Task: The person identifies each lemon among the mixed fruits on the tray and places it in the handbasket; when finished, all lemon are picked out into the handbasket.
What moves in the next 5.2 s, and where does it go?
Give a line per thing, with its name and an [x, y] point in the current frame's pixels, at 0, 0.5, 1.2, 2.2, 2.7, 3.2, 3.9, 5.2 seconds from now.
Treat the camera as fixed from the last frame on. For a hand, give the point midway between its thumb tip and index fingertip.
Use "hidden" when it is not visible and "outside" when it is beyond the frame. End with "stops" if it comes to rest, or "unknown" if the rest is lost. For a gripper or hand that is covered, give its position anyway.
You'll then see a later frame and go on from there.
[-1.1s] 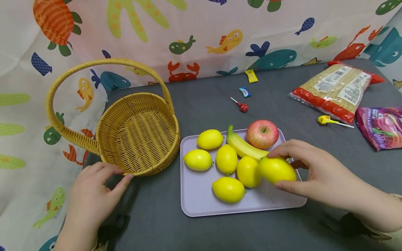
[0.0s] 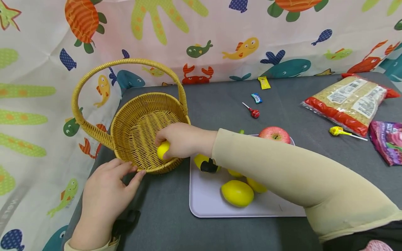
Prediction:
yellow lemon: [165, 150] [167, 153] [173, 133] stops
yellow lemon: [237, 193] [237, 193] [234, 192] [230, 198] [175, 148] [160, 147] [158, 156] [161, 162]
right hand: [162, 153] [163, 156] [225, 194] [224, 201] [171, 145] [154, 149] [152, 159] [243, 169]

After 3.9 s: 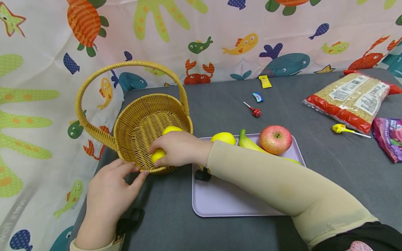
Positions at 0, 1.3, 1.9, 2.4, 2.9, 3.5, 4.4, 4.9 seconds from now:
yellow lemon: [259, 183] [259, 183] [265, 181] [267, 182] [253, 178] [169, 143] [168, 146] [173, 152]
right hand: [155, 159] [245, 168] [253, 182] [257, 185] [242, 179] [163, 145] [165, 150] [165, 149]

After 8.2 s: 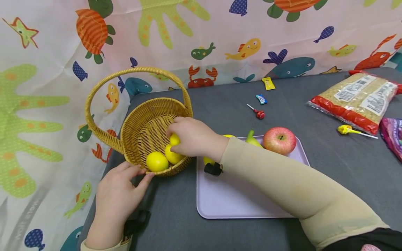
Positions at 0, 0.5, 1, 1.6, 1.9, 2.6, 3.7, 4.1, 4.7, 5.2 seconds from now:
yellow lemon: [176, 140] [176, 149] [178, 150] [182, 139] stops
yellow lemon: [210, 162] [210, 162] [210, 162] [210, 162] [218, 163] [211, 169] [163, 143] stops
right hand: [172, 143] [174, 154] [174, 153] [226, 156] [219, 168] [210, 168] [162, 144] [163, 143] [163, 142] [201, 128]

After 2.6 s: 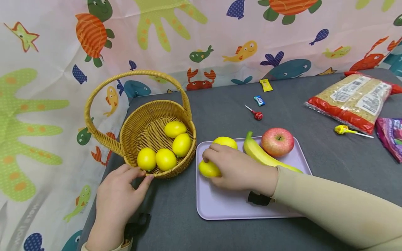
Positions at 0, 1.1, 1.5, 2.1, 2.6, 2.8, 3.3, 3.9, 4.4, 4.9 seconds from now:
yellow lemon: [210, 169] [163, 144] stops
yellow lemon: [225, 144] [225, 144] [225, 144] [225, 144] [225, 144] [225, 144] [221, 149] [219, 158] [205, 143] [171, 145]
right hand: [209, 169] [162, 146] [162, 145] [162, 143] [200, 129] [212, 134] [214, 149] [213, 154] [199, 142] [167, 143]

